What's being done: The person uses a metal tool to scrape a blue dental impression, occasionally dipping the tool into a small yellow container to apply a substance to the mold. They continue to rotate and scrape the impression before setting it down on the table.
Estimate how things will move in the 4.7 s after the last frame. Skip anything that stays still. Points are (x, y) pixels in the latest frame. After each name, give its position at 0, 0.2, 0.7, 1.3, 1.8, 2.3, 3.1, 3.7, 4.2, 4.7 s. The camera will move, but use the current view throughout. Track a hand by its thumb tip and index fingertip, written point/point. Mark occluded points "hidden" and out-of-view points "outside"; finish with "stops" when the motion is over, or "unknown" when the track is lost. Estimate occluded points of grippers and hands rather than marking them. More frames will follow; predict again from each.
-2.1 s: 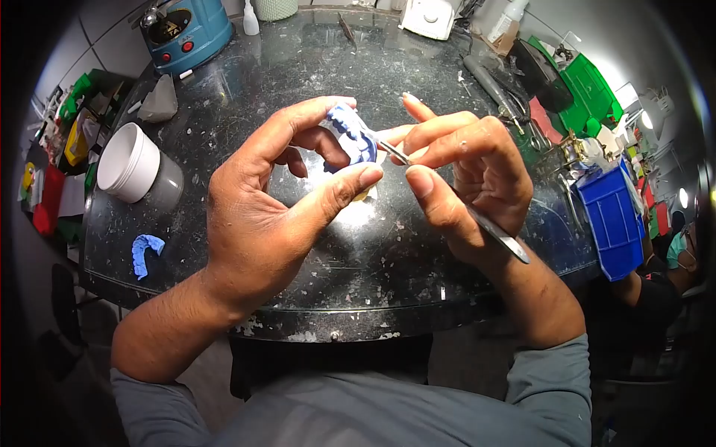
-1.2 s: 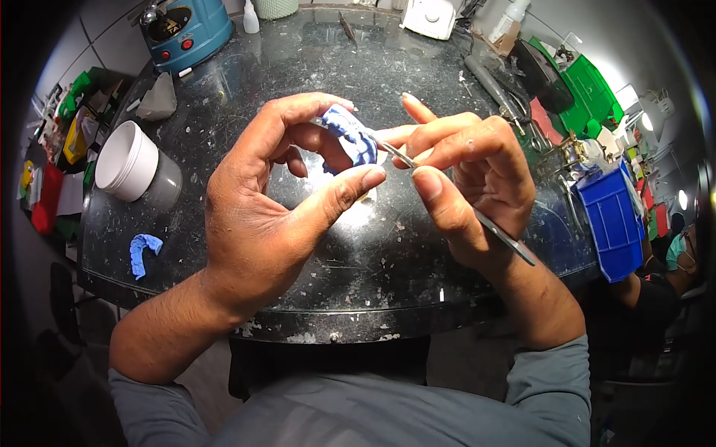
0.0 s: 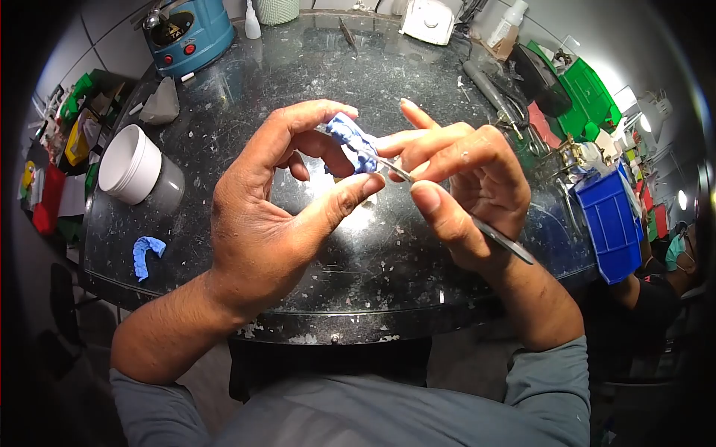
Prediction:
blue dental impression: (354, 143) (355, 142) (356, 140) (345, 150) (331, 189) (342, 147) (347, 164) stops
metal scalpel tool: (456, 210) (458, 208) (461, 204) (465, 171) (450, 195) (469, 196) (452, 224) (443, 225) stops
left hand: (365, 193)/(346, 112) (364, 189)/(344, 110) (359, 185)/(344, 107) (354, 189)/(351, 121) (311, 204)/(360, 175) (339, 191)/(360, 128) (354, 185)/(324, 138) (335, 180)/(313, 136) (341, 183)/(320, 135) (339, 184)/(319, 139)

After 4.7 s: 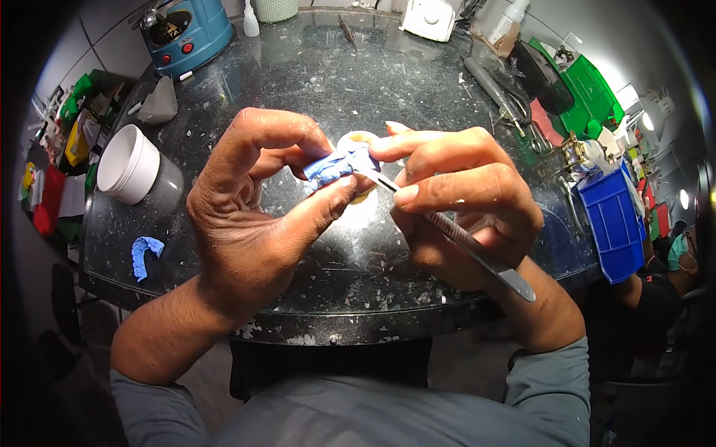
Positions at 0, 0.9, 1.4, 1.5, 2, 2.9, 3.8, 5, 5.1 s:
metal scalpel tool: (445, 227) (447, 229) (442, 229) (447, 227) (443, 228) (463, 176) (465, 137) (470, 115) (463, 124)
left hand: (335, 183)/(314, 138) (340, 183)/(315, 143) (343, 187)/(316, 145) (342, 184)/(317, 145) (338, 185)/(316, 143) (348, 179)/(315, 139) (367, 183)/(336, 155) (363, 187)/(334, 159) (360, 184)/(331, 152)
right hand: (391, 203)/(408, 192) (400, 201)/(409, 194) (394, 197)/(405, 192) (395, 197)/(408, 192) (391, 202)/(403, 198) (417, 163)/(426, 136) (429, 137)/(428, 128) (448, 97)/(435, 89) (436, 124)/(431, 91)

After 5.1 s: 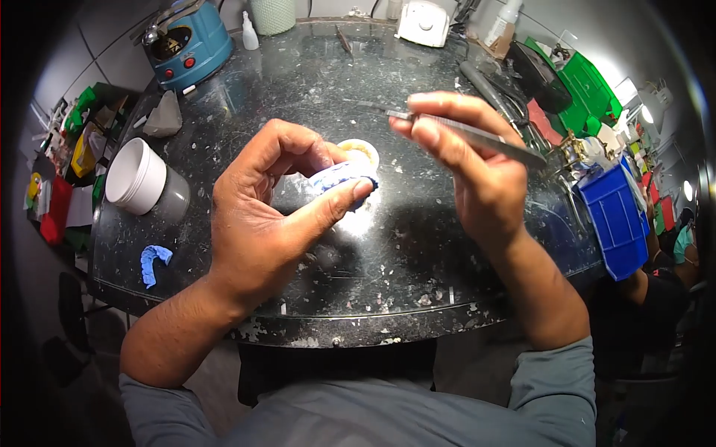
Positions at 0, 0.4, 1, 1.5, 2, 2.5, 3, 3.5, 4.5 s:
blue dental impression: (341, 177) (329, 173) (329, 176) (327, 177) (327, 178) (330, 172) (333, 173) (353, 168) (328, 184)
metal scalpel tool: (451, 130) (435, 226) (428, 237) (430, 236) (424, 245) (439, 228) (435, 228) (447, 219) (432, 252)
left hand: (355, 191)/(326, 162) (344, 185)/(310, 156) (338, 187)/(306, 159) (338, 187)/(307, 160) (342, 186)/(302, 170) (339, 183)/(308, 156) (335, 182)/(318, 147) (347, 166)/(343, 130) (365, 212)/(361, 144)
right hand: (424, 131)/(418, 99) (380, 203)/(396, 187) (376, 213)/(379, 204) (379, 214)/(389, 203) (382, 210)/(381, 205) (387, 199)/(396, 183) (387, 201)/(389, 190) (392, 197)/(394, 180) (386, 220)/(394, 222)

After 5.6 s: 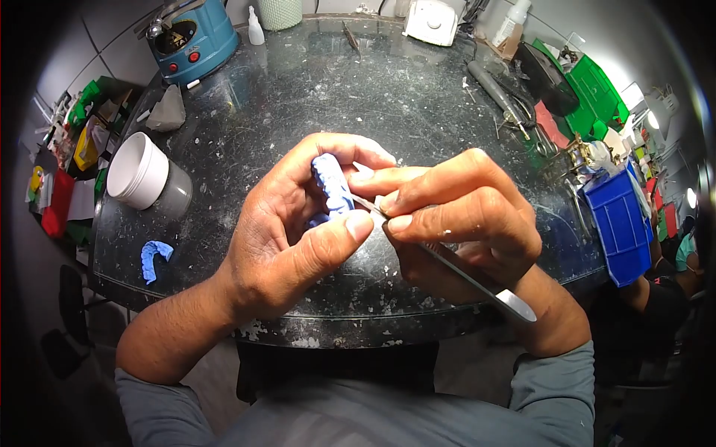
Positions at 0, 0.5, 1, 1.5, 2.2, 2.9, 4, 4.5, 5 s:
left hand: (372, 219)/(373, 147) (368, 212)/(372, 153) (363, 208)/(365, 155) (371, 217)/(375, 145) (367, 205)/(367, 145) (366, 214)/(372, 149) (341, 201)/(362, 129) (346, 215)/(365, 141) (349, 214)/(365, 129)
right hand: (390, 232)/(401, 226) (387, 232)/(394, 223) (378, 227)/(390, 218) (385, 231)/(398, 217) (381, 233)/(390, 222) (382, 229)/(392, 216) (384, 220)/(407, 213) (380, 230)/(391, 217) (384, 227)/(396, 209)

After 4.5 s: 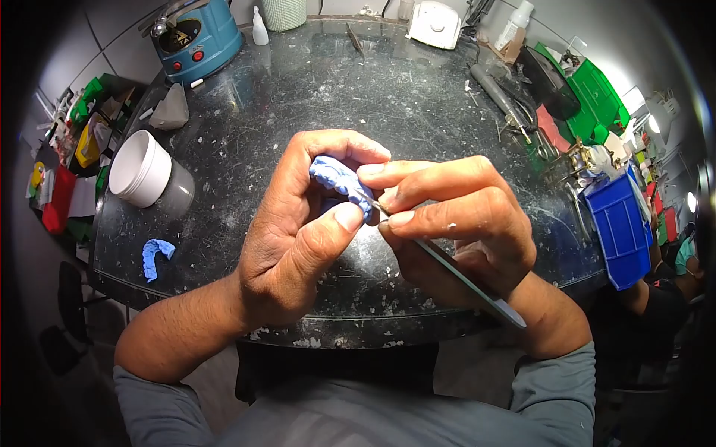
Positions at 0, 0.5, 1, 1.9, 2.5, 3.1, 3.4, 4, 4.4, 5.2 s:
blue dental impression: (343, 184) (341, 185) (339, 192) (339, 194) (353, 171) (356, 167) (353, 166) (346, 167) (342, 176) (341, 193)
metal scalpel tool: (442, 259) (444, 256) (443, 256) (439, 257) (450, 246) (447, 251) (441, 240) (435, 243) (435, 246) (435, 260)
left hand: (351, 216)/(370, 143) (355, 214)/(370, 131) (356, 223)/(369, 130) (355, 225)/(373, 137) (357, 188)/(353, 116) (355, 189)/(339, 106) (355, 181)/(351, 115) (360, 186)/(360, 139) (366, 188)/(359, 139) (343, 198)/(346, 149)
right hand: (384, 231)/(396, 218) (388, 228)/(401, 210) (390, 247)/(403, 215) (386, 234)/(398, 223) (400, 215)/(425, 203) (387, 217)/(409, 205) (388, 214)/(415, 197) (385, 214)/(403, 199) (380, 223)/(401, 201) (369, 259)/(391, 229)

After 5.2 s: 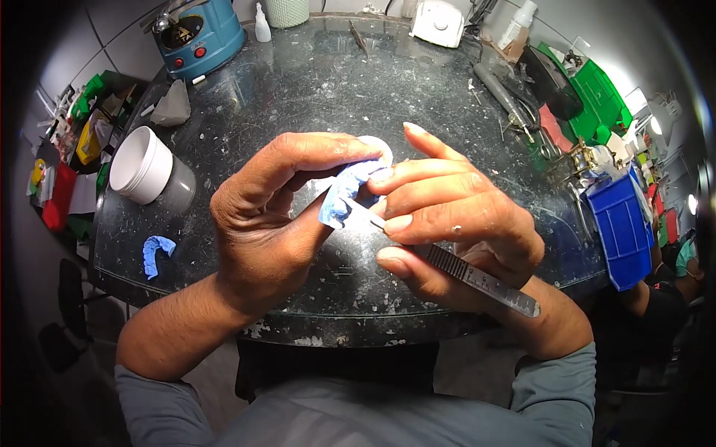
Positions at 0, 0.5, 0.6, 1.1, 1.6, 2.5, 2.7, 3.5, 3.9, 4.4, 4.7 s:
metal scalpel tool: (441, 258) (440, 263) (436, 268) (441, 263) (442, 254) (451, 248) (445, 252) (446, 247) (449, 246) (437, 255) (434, 257)
left hand: (347, 195)/(351, 146) (348, 194)/(352, 148) (348, 196)/(356, 147) (344, 195)/(355, 149) (350, 182)/(363, 148) (346, 186)/(363, 146) (343, 182)/(364, 146) (336, 178)/(361, 145) (342, 176)/(367, 145) (340, 178)/(362, 148) (346, 177)/(367, 149)
right hand: (374, 257)/(397, 227) (384, 226)/(403, 212) (385, 225)/(403, 218) (390, 227)/(399, 227) (388, 224)/(398, 223) (392, 234)/(401, 212) (386, 228)/(395, 215) (397, 225)/(394, 208) (407, 216)/(397, 207) (389, 227)/(391, 216) (383, 238)/(388, 220)

